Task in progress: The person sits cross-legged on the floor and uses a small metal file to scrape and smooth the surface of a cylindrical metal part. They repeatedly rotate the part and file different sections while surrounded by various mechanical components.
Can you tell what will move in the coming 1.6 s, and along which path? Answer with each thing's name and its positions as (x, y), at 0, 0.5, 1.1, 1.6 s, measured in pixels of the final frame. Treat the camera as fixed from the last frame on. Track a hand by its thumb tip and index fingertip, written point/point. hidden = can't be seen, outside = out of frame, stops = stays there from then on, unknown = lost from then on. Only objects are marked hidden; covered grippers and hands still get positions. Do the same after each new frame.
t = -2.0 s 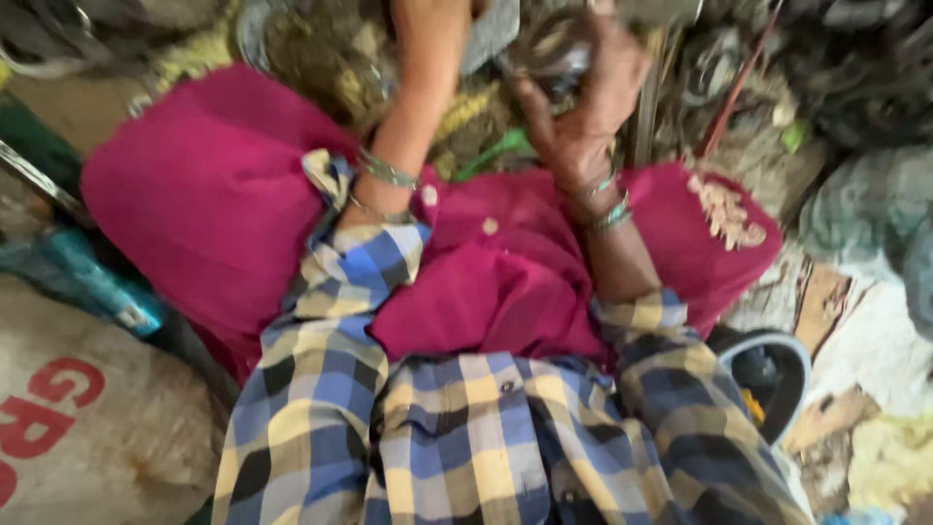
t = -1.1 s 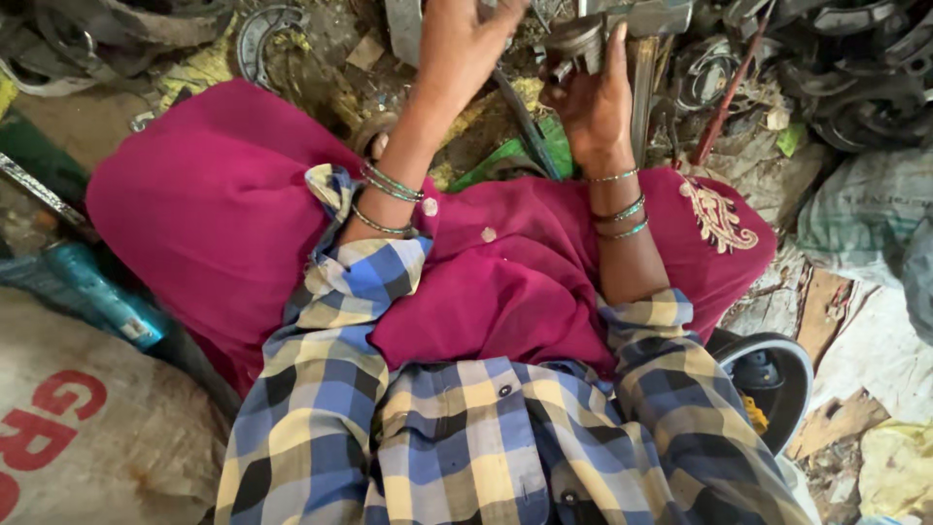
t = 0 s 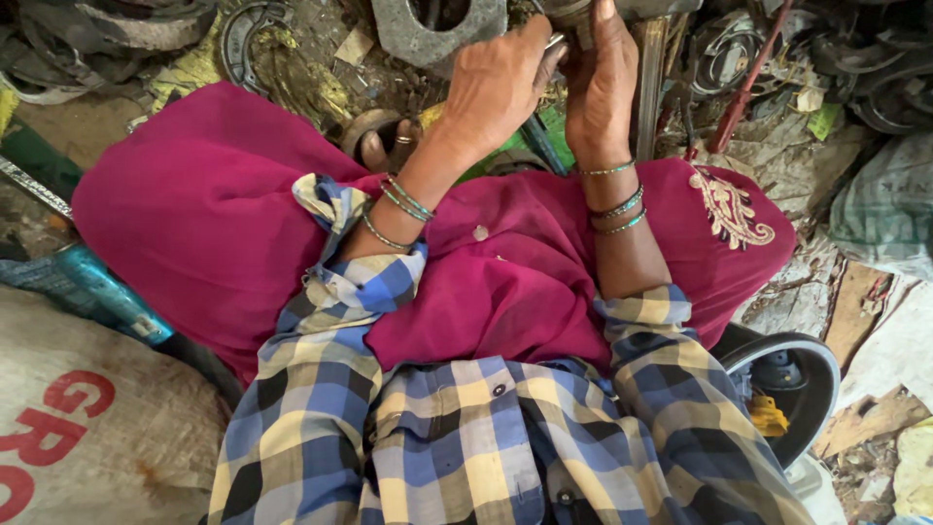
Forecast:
grooved cylindrical metal piston: (570, 15) (582, 16) (581, 26) (599, 26)
left hand: (563, 47)/(536, 45) (571, 55)/(547, 54) (573, 74)/(561, 92) (577, 74)/(565, 62)
right hand: (614, 14)/(585, 5) (626, 7)/outside (613, 40)/outside (613, 42)/(590, 22)

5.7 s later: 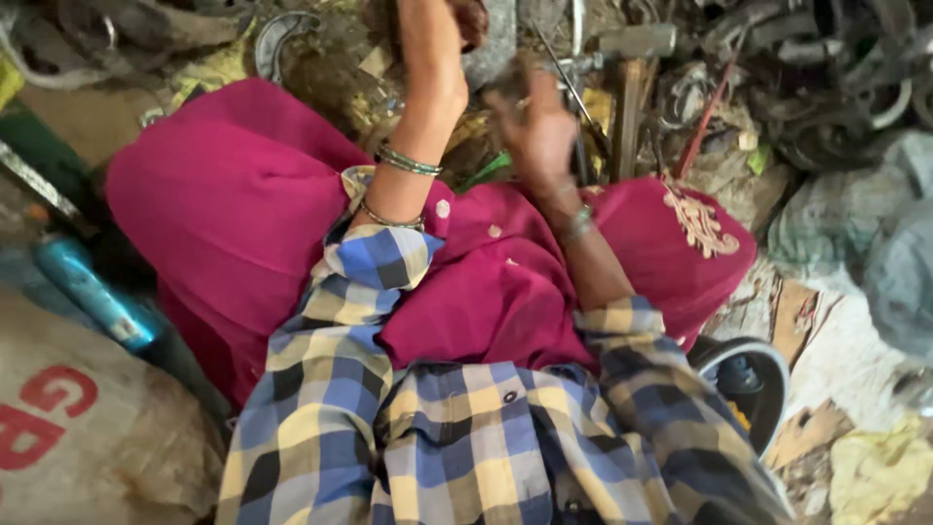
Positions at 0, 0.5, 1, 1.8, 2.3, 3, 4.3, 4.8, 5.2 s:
grooved cylindrical metal piston: (468, 20) (580, 78) (589, 108) (587, 112) (583, 95) (582, 53) (582, 65) (577, 58) (580, 55)
left hand: outside (510, 74)/(507, 80) (515, 91)/(508, 96) outside outside (566, 76)/(567, 22) (580, 72)/(570, 41) (565, 63)/(563, 22) (569, 64)/(568, 18)
right hand: (488, 86)/(527, 39) (619, 53)/(557, 72) (631, 71)/(570, 85) (634, 75)/(575, 88) (622, 67)/(565, 83) (613, 64)/(570, 58) (611, 81)/(587, 48) (576, 94)/(593, 45) (558, 93)/(604, 41)

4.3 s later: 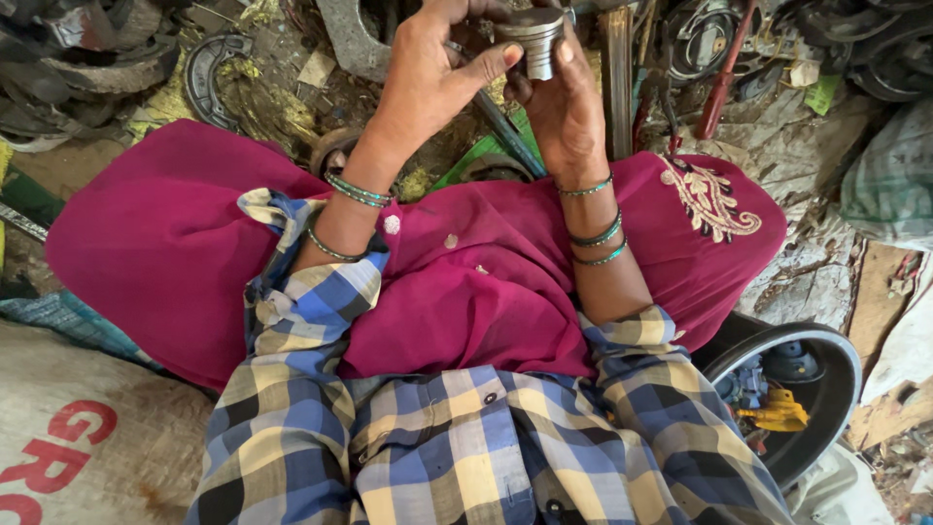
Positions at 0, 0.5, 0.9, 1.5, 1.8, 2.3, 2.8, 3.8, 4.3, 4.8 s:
grooved cylindrical metal piston: (529, 39) (523, 31) (521, 29) (515, 26) (519, 32) (519, 37) (519, 36) (519, 35) (519, 33) (524, 52)
left hand: (518, 54)/(504, 15) (503, 43)/outside (505, 46)/outside (502, 48)/outside (498, 75)/outside (506, 82)/(510, 0) (516, 84)/(508, 1) (512, 93)/(506, 7) (518, 85)/(501, 0) (491, 41)/(516, 21)
right hand: (569, 52)/(542, 12) (524, 77)/(551, 6) (503, 79)/(554, 4) (494, 85)/(549, 13) (492, 90)/(545, 4) (500, 89)/(557, 13) (500, 80)/(567, 8) (510, 78)/(530, 47) (561, 62)/(561, 6) (553, 64)/(550, 5)

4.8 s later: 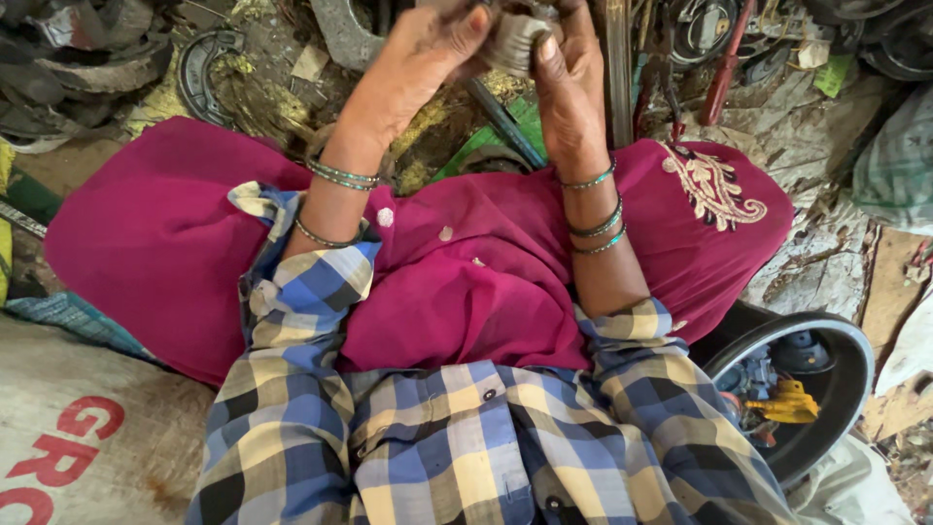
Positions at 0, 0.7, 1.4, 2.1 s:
grooved cylindrical metal piston: (516, 39) (504, 40) (488, 9) outside
left hand: (481, 29)/(507, 7) (501, 76)/(515, 17) (465, 30)/outside outside
right hand: (545, 51)/outside (556, 28)/(537, 17) (539, 57)/(558, 24) (536, 26)/outside

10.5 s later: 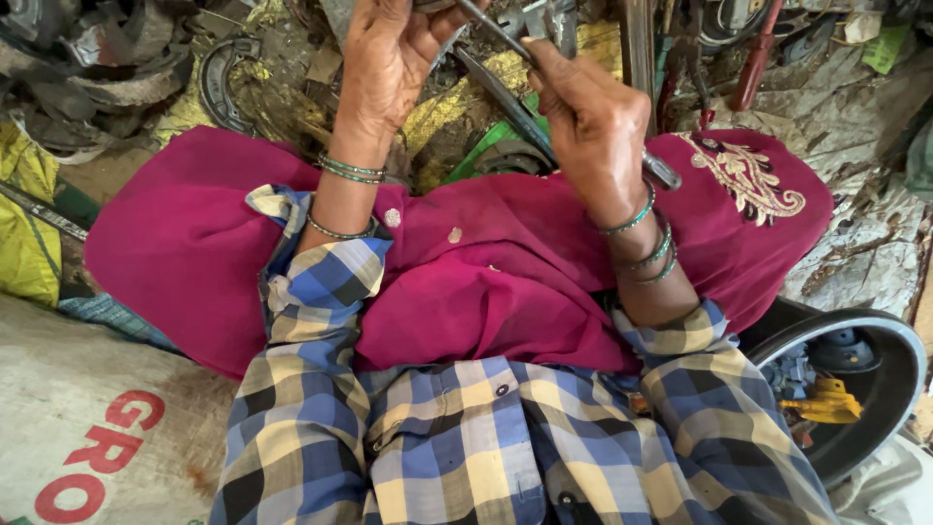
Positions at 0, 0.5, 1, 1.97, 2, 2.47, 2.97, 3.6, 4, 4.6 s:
grooved cylindrical metal piston: (434, 4) (439, 7) (430, 3) outside outside (412, 2) outside (444, 2) stops
slim metal file: (557, 79) (563, 76) (562, 76) (561, 74) (561, 74) (555, 76) (550, 78) (553, 72) (573, 66) (573, 65)
left hand: outside outside (403, 3)/outside outside outside outside outside outside (446, 7)/outside (482, 25)/outside
right hand: (536, 74)/(536, 39) (540, 65)/(540, 29) (540, 65)/(538, 30) (541, 65)/(538, 32) (542, 62)/(541, 29) (537, 67)/(536, 28) (529, 74)/(529, 32) (534, 64)/(531, 25) (546, 53)/(549, 15) (546, 50)/(549, 15)

